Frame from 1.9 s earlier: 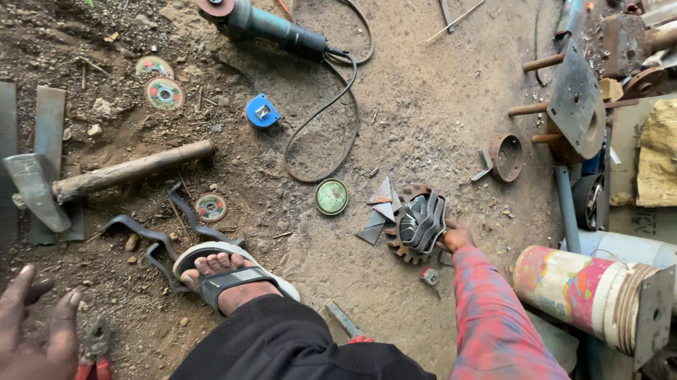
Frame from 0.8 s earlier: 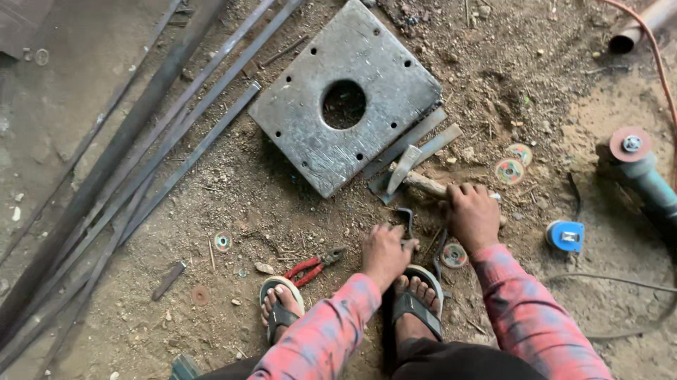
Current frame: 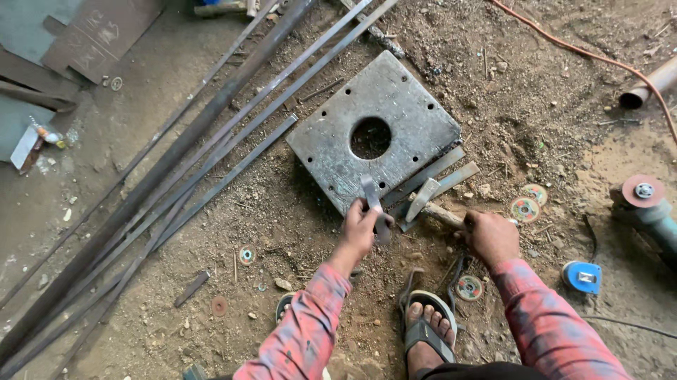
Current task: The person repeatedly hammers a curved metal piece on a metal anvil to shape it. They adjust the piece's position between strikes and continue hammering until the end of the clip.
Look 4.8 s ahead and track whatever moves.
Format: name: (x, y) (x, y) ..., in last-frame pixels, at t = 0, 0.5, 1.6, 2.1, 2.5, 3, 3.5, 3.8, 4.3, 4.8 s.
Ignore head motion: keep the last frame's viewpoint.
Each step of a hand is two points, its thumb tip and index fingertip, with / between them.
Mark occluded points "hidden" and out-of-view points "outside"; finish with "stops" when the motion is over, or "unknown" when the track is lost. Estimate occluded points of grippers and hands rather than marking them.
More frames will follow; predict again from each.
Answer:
wooden-handled hammer: (439, 213) (439, 211) (459, 186) (466, 169) (463, 133) (466, 126) (471, 112) (440, 130) (457, 145) (460, 149)
curved metal strip: (373, 203) (385, 157) (388, 171) (400, 159) (400, 153) (399, 155) (400, 154) (404, 166) (405, 168) (398, 165)
left hand: (380, 207)/(381, 206) (379, 170)/(374, 167) (365, 189)/(359, 180) (379, 169)/(379, 167) (378, 168)/(377, 169) (379, 171)/(375, 171) (379, 172)/(376, 174) (380, 176)/(374, 175) (380, 180)/(374, 179) (374, 180)/(374, 182)
right hand: (457, 229)/(470, 225) (461, 228)/(470, 224) (464, 225)/(464, 234) (467, 213)/(465, 216) (452, 193)/(459, 190) (456, 186)/(471, 185) (454, 179)/(465, 177) (442, 164)/(452, 175) (457, 183)/(467, 193) (461, 175)/(470, 183)

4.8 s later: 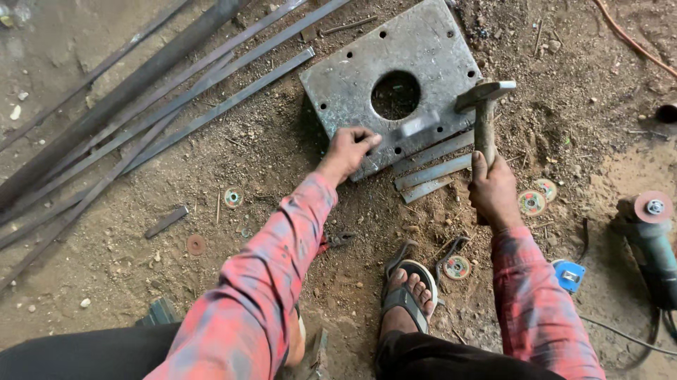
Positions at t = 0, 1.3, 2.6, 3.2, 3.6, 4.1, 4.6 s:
wooden-handled hammer: (484, 125) (493, 122) (476, 113) (473, 114) (486, 121) (540, 135) (524, 128)
curved metal strip: (410, 128) (410, 130) (417, 122) (413, 136) (419, 125) (432, 111) (437, 111)
left hand: (379, 139)/(378, 141) (372, 144)/(370, 130) (387, 138)/(385, 138) (388, 141)/(383, 139) (396, 132)/(393, 133) (404, 129)/(398, 125) (407, 136)/(402, 129)
right hand: (476, 153)/(480, 163) (484, 149)/(483, 165) (457, 158)/(470, 162) (464, 152)/(471, 165) (475, 150)/(482, 161) (473, 169)/(482, 171) (463, 177)/(475, 186)

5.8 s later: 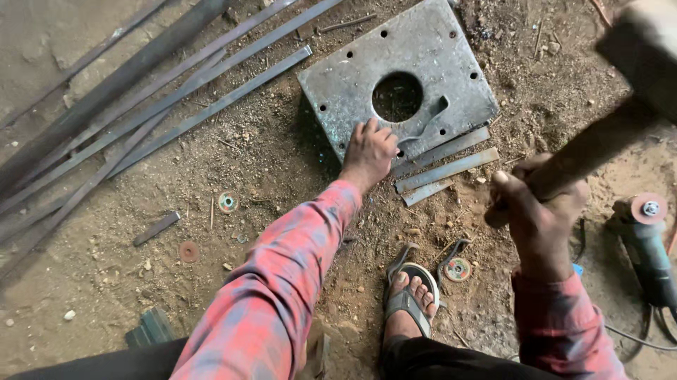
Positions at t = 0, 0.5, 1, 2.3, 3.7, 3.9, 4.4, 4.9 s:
wooden-handled hammer: (613, 125) (560, 82) (504, 119) (521, 130) (455, 137) stops
curved metal strip: (423, 128) (412, 133) (412, 141) (427, 148) outside outside hidden hidden
curved metal strip: (398, 261) (398, 261) (398, 261) (398, 261) (398, 261) (398, 261) (398, 261) (359, 250)
left hand: (393, 150)/(387, 147) (388, 154)/(382, 149) (381, 157)/(378, 151) (393, 164)/(393, 159) (367, 199)/(373, 179) (359, 209)/(365, 187) (352, 248)/(348, 227) (351, 266)/(338, 260)
right hand: (501, 182)/(508, 188) (498, 176)/(502, 179) (473, 186)/(476, 188) (491, 179)/(507, 181) outside outside outside (394, 242)/(404, 248)

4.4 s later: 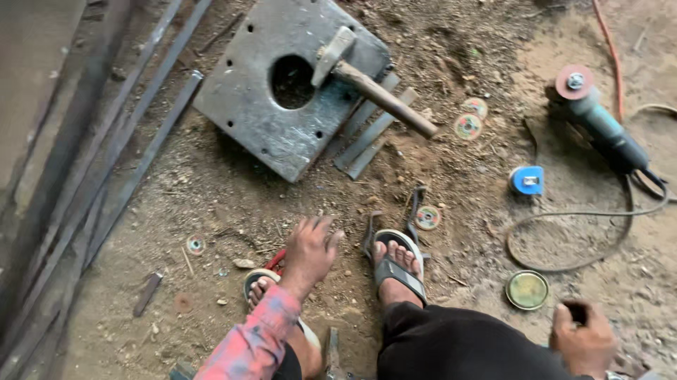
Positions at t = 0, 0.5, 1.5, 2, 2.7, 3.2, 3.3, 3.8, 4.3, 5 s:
wooden-handled hammer: (365, 84) (365, 84) (365, 84) (365, 84) (365, 84) (365, 84) (365, 84) (451, 63) (582, 68) (492, 77)
curved metal strip: (369, 234) (351, 236) (324, 147) outside (387, 220) (363, 154) (360, 142) (362, 113) stops
left hand: (340, 232)/(331, 215) (348, 252)/(335, 250) (323, 169)/(323, 148) outside (375, 246)/(389, 193) (350, 174)/(357, 178) (347, 168)/(352, 162) (347, 135)/(341, 119) (342, 136)/(332, 123) (342, 140)/(333, 126)
right hand: (563, 304)/(566, 306) (379, 216)/(391, 218) outside/(668, 360) outside (405, 257)/(391, 201) (385, 150)/(384, 147) (389, 132)/(384, 123) (427, 107)/(451, 100) (404, 141)/(415, 138) (387, 149)/(399, 150)

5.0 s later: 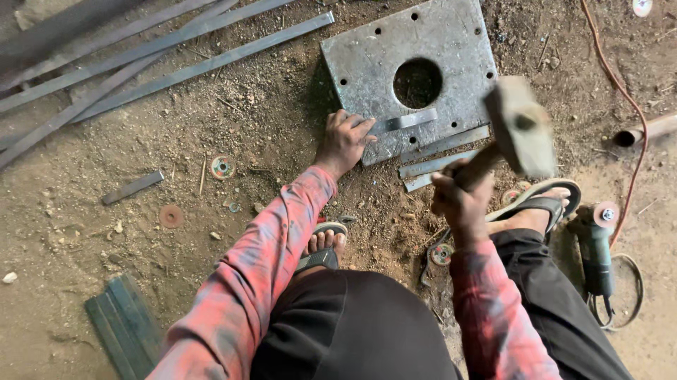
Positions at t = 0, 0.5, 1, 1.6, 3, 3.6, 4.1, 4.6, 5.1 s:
wooden-handled hammer: (500, 146) (486, 146) (534, 147) (506, 146) (511, 174) (533, 131) (575, 158) (522, 176) (594, 162)
curved metal strip: (402, 122) (404, 125) (420, 127) (415, 129) (410, 135) (412, 137) (411, 146) (422, 135) (417, 136)
left hand: (376, 140)/(374, 123) (377, 140)/(370, 123) (391, 139)/(386, 131) (375, 135)/(380, 139) (376, 146)/(375, 144) (373, 144)/(375, 142) (372, 145)/(372, 150) (383, 138)/(381, 144) (378, 140)/(377, 144)
right hand: (435, 174)/(445, 180) (452, 181)/(457, 189) (454, 196)/(465, 193) (447, 198)/(453, 203) (436, 192)/(447, 197) (456, 161)/(464, 167) (470, 175)/(480, 175) (432, 210)/(438, 213) (482, 206)/(487, 209)

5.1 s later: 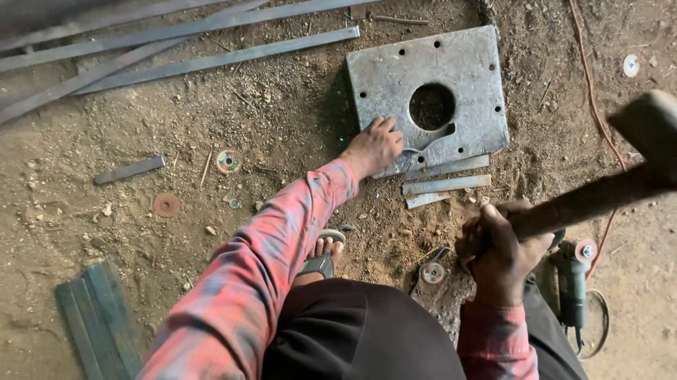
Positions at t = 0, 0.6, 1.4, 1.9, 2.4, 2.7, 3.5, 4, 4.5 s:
wooden-handled hammer: (619, 185) (591, 189) (487, 151) (492, 151) (489, 158) (487, 159) (620, 199) (466, 168) (468, 198)
curved metal strip: (426, 145) (424, 148) (420, 152) (432, 125) (392, 159) (411, 131) (416, 132) (411, 124) (408, 136)
left hand: (389, 143)/(386, 148) (385, 149)/(382, 152) (381, 155)/(380, 157) (427, 159)/(418, 151) (401, 133)/(396, 130) (378, 142)/(376, 144) (377, 156)/(372, 157) (385, 141)/(374, 137) (377, 147)/(366, 154)
right hand: (492, 217)/(496, 220) (469, 215)/(475, 218) (448, 196)/(453, 205) (455, 194)/(463, 201) (457, 197)/(464, 201) (455, 195)/(462, 200) (485, 186)/(493, 191) (434, 192)/(438, 204) (446, 208)/(445, 219)

